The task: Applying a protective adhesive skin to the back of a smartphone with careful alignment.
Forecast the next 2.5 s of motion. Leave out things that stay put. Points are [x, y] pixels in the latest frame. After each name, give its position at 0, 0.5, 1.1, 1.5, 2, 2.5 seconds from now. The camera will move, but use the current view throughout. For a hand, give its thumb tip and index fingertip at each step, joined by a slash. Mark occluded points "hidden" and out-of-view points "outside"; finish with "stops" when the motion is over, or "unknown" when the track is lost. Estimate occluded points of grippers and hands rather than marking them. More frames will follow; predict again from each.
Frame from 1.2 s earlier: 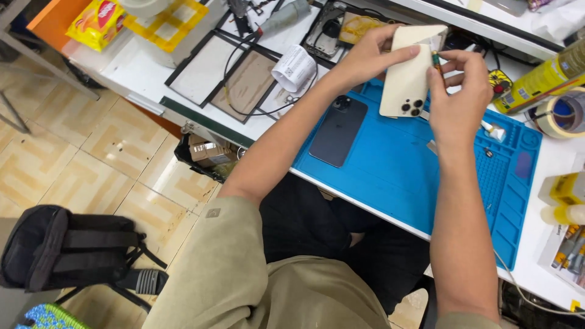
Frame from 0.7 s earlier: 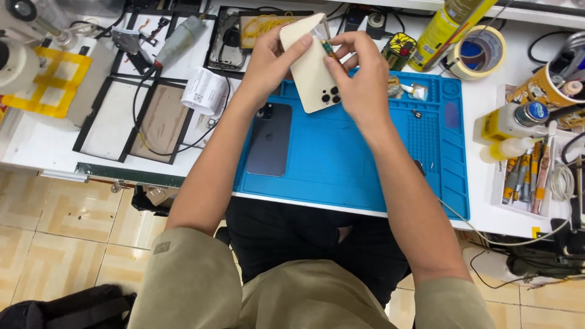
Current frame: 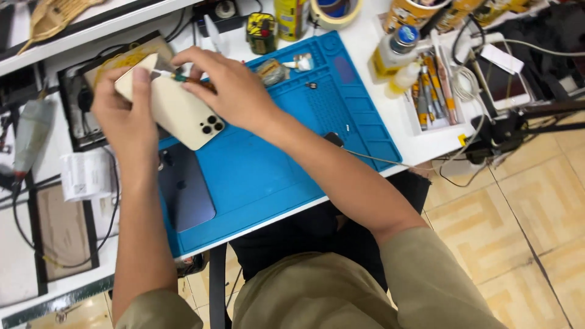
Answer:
gold smartphone: [172, 102] [139, 103] [139, 114] [152, 121] stops
green-handled craft knife: [186, 80] [187, 54] [175, 90] [175, 88] [170, 91] [169, 90]
left hand: [138, 69]/[138, 72] [95, 77]/[97, 68] [131, 93]/[83, 71] [135, 101]/[110, 81] [135, 103]/[114, 82] [136, 102]/[114, 84]
right hand: [183, 85]/[176, 67] [190, 68]/[178, 47] [171, 97]/[153, 73] [175, 91]/[165, 79] [174, 94]/[173, 87] [174, 93]/[174, 89]

